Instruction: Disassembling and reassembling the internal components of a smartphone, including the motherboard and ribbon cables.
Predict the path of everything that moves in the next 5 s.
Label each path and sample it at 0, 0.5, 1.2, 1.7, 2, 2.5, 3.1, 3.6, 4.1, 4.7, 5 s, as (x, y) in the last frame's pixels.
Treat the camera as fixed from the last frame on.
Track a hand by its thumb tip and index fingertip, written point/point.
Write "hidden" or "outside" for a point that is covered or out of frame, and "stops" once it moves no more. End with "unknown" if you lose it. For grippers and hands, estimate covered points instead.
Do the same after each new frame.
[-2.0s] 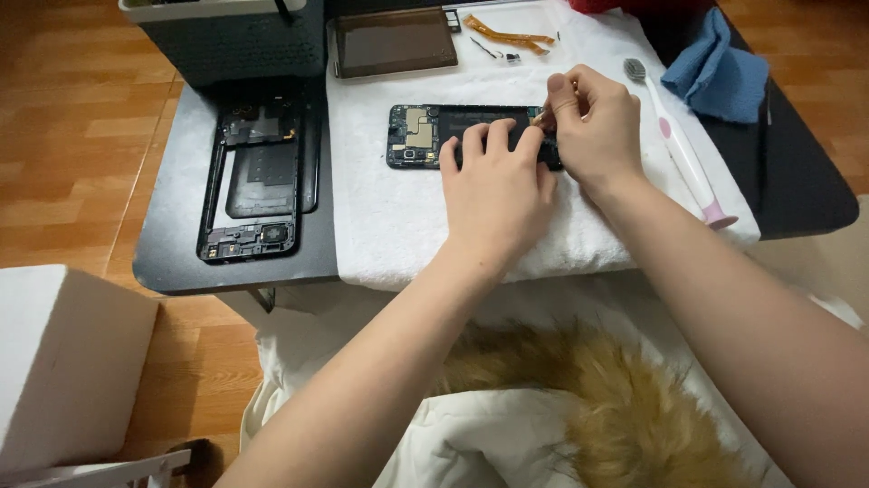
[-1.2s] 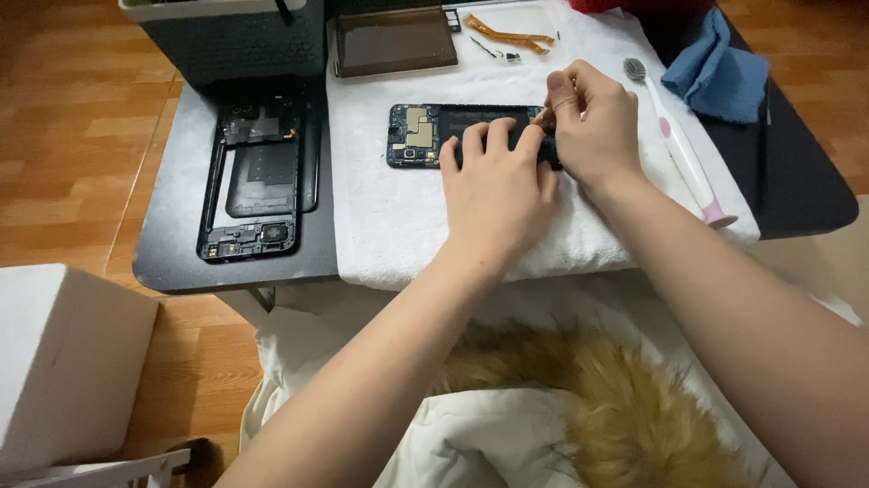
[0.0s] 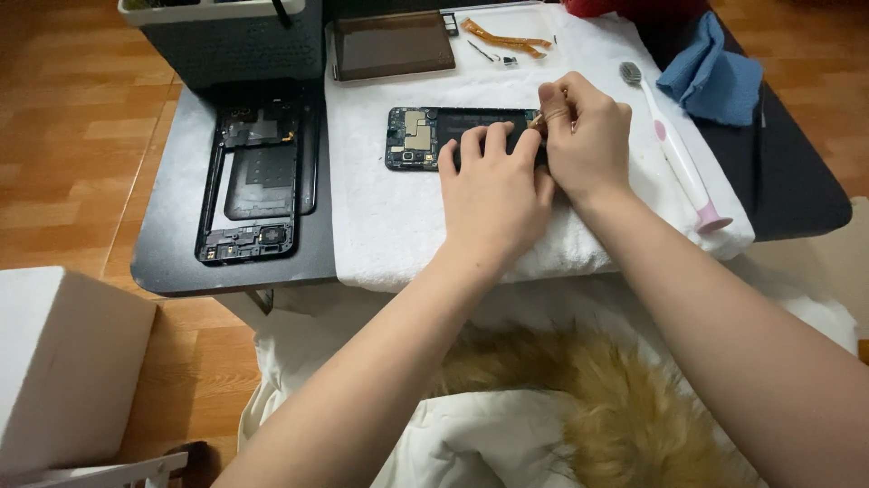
small silver screwdriver: (549, 111) (553, 102) (545, 104) (539, 108) (549, 103) (563, 101) (556, 98) (554, 101) (537, 109) (532, 117) (531, 118)
right hand: (544, 79)/(548, 115) (538, 87)/(542, 125) (529, 93)/(543, 124) (520, 96)/(579, 114) (530, 111)/(554, 123) (541, 119)/(553, 129) (536, 111)/(551, 128) (536, 108)/(548, 127) (537, 119)/(547, 122) (542, 110)/(539, 112) (512, 117)/(550, 119)

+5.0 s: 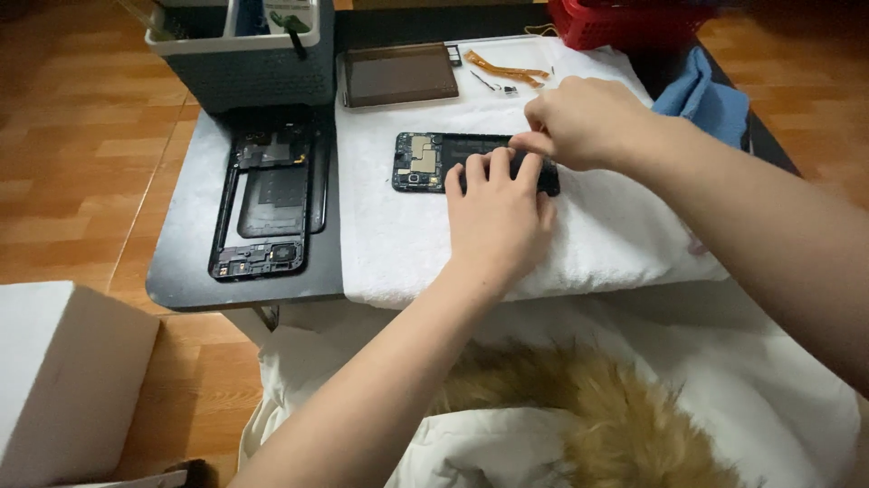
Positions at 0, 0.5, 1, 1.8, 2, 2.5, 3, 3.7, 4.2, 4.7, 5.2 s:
small silver screwdriver: (533, 142) (532, 144) hidden hidden hidden (588, 146) (594, 149) (594, 150) (597, 148) (609, 139) (599, 128)
left hand: (542, 196)/(529, 156) (540, 200)/(535, 177) (541, 197)/(532, 165) (541, 196)/(533, 167) (543, 204)/(532, 166) (432, 85)/(443, 81) (435, 85)/(451, 86) (430, 73)/(453, 78) (451, 84)/(451, 83) (442, 47)/(440, 45) (542, 183)/(546, 170)
right hand: (515, 141)/(550, 142) (536, 145)/(548, 136) (533, 140)/(547, 137) (525, 143)/(558, 147) (522, 145)/(555, 146) (570, 132)/(575, 157) (571, 137)/(578, 163) (571, 138)/(577, 163) (573, 136)/(580, 162) (578, 133)/(593, 124) (584, 117)/(576, 129)

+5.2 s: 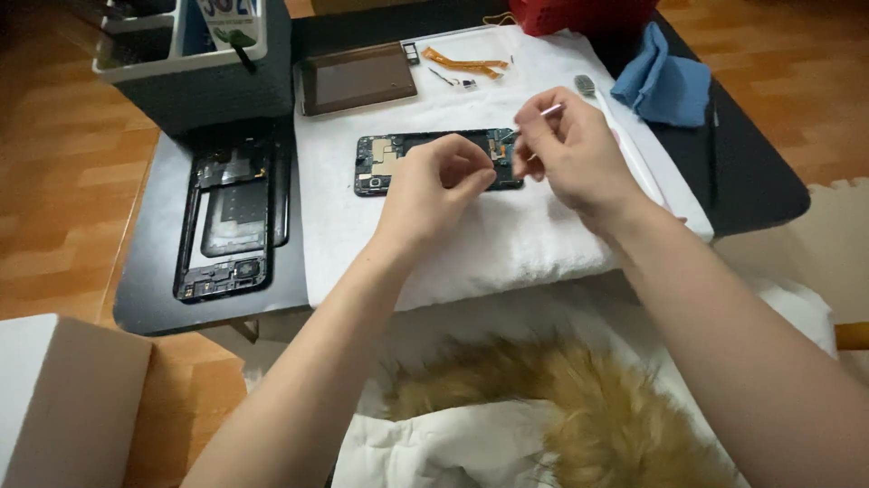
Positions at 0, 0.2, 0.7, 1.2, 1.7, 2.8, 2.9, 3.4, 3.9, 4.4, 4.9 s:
small silver screwdriver: (539, 118) (530, 135) (534, 147) (531, 149) (529, 149) (528, 144) (530, 143) (530, 134) (507, 127) (504, 135) (502, 139)
left hand: (489, 178)/(492, 164) (487, 182)/(489, 162) (504, 177)/(505, 159) (500, 171)/(500, 155) (495, 175)/(495, 159) (495, 173)/(484, 156) (500, 175)/(481, 153) (507, 173)/(484, 153) (475, 185)/(481, 176) stops
right hand: (522, 108)/(518, 120) (512, 119)/(511, 146) (523, 124)/(515, 150) (516, 128)/(510, 154) (512, 133)/(510, 158) (504, 125)/(507, 160) (507, 124)/(510, 161) (501, 117)/(510, 152) (477, 118)/(497, 137) (484, 121)/(500, 148) (481, 121)/(500, 149)

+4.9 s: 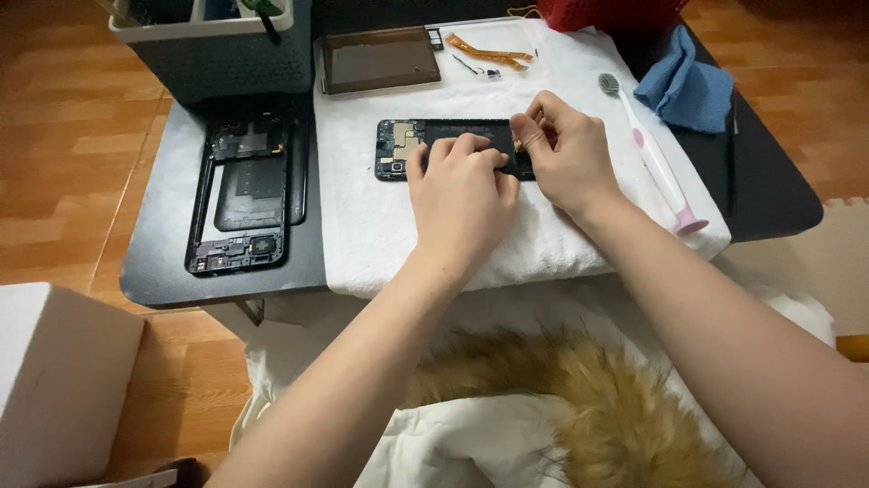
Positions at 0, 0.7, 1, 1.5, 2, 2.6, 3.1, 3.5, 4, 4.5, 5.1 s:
small silver screwdriver: (531, 131) (531, 133) (528, 135) (529, 127) (522, 136) (514, 142) (515, 143) (515, 144) (515, 145) stops
right hand: (512, 112)/(527, 142) (506, 117)/(523, 141) (505, 117)/(522, 144) (503, 119)/(525, 132) (514, 122)/(542, 152) (528, 138)/(531, 135) (503, 145)/(542, 142) (521, 133)/(531, 139) (502, 145)/(541, 147) (515, 137)/(547, 138) (505, 139)/(538, 152)

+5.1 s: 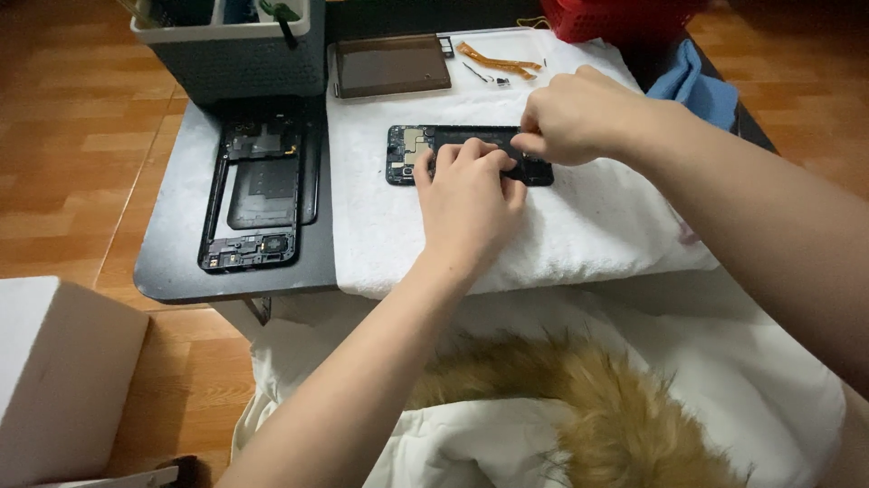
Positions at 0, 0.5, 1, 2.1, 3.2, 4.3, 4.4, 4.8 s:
small silver screwdriver: (524, 156) (526, 152) (527, 152) hidden hidden (527, 135) (525, 135) (525, 142)
left hand: (505, 181)/(510, 168) (505, 182)/(510, 170) (507, 181)/(510, 169) (505, 183)/(512, 170) (507, 183)/(510, 170) (536, 193)/(527, 164) (538, 190)/(525, 165) (504, 174)/(502, 167)
right hand: (517, 144)/(549, 157) (545, 142)/(545, 148) (522, 144)/(541, 148) (522, 144)/(548, 150) (520, 148)/(540, 149) (528, 129)/(527, 124) (526, 129)/(525, 124) (528, 137)/(521, 130)

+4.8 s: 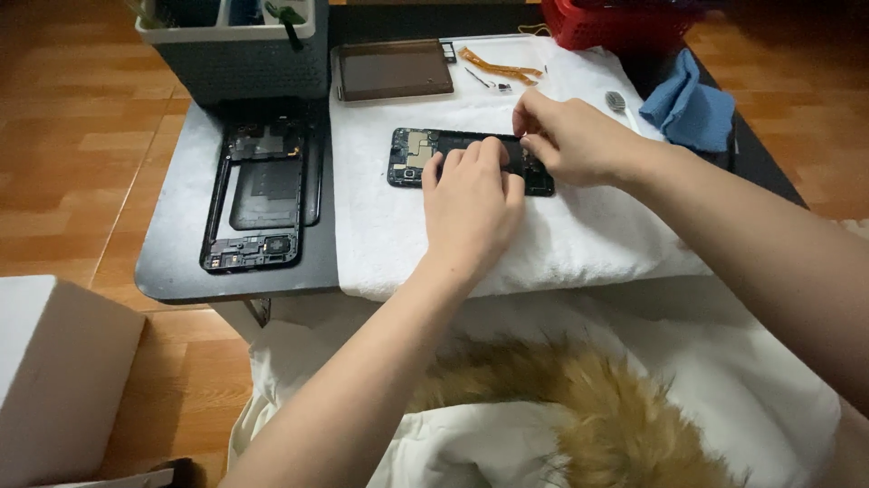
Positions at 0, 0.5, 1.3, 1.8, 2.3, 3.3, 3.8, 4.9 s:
small silver screwdriver: (525, 146) (526, 153) (528, 153) (558, 151) (588, 149) (615, 134) (585, 146) hidden
left hand: (505, 177)/(502, 170) (523, 186)/(508, 168) (530, 194)/(513, 165) (532, 197)/(512, 167) (549, 188)/(542, 161) (544, 192)/(543, 143) (542, 185)/(546, 104) (499, 61)/(503, 57)
right hand: (528, 141)/(521, 134) (531, 143)/(521, 142) (527, 148)/(541, 137) (517, 142)/(543, 138) (575, 133)/(577, 150) (608, 139)/(601, 132) (579, 168)/(573, 140) (593, 159)/(576, 162)

